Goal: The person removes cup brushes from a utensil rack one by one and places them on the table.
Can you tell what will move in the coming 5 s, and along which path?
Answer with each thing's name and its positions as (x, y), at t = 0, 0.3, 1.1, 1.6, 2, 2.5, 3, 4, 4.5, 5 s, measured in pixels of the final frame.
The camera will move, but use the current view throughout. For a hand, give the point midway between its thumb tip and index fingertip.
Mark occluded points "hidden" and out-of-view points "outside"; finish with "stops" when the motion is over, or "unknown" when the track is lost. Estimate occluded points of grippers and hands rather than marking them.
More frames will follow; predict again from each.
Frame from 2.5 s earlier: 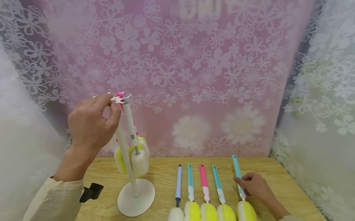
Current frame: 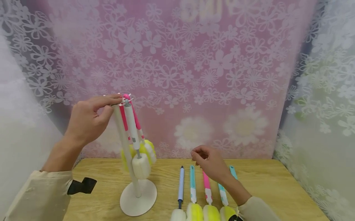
white-handled white sponge brush: (135, 142) (135, 142) (134, 141) (134, 141) (143, 139) (192, 131) (260, 146) (260, 195) (257, 197) (257, 197)
left hand: (120, 101) (121, 102) (127, 103) (127, 102) (128, 102) (124, 105) stops
right hand: (195, 154) (178, 152) (139, 140) (137, 140) (146, 139) (195, 132) (260, 144) (261, 191) (257, 195) (262, 188)

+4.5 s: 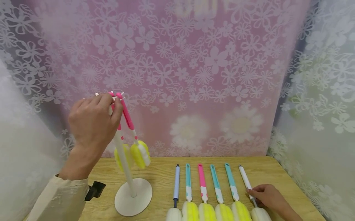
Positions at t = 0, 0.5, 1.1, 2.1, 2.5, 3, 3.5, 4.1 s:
pink-handled yellow sponge brush: (134, 133) (134, 133) (134, 133) (130, 137) (125, 140) (137, 137) (191, 128) (264, 144)
right hand: (251, 192) (257, 185) (215, 155) (138, 133) (134, 135) (145, 132) (195, 124) (265, 137)

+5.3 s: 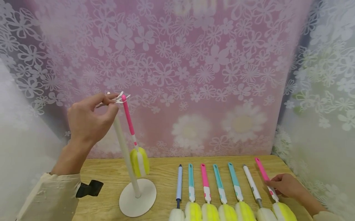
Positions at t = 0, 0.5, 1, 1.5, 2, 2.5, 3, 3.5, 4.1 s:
pink-handled yellow sponge brush: (134, 138) (134, 138) (134, 138) (134, 138) (134, 138) (130, 138) (161, 127) (236, 125) (294, 156)

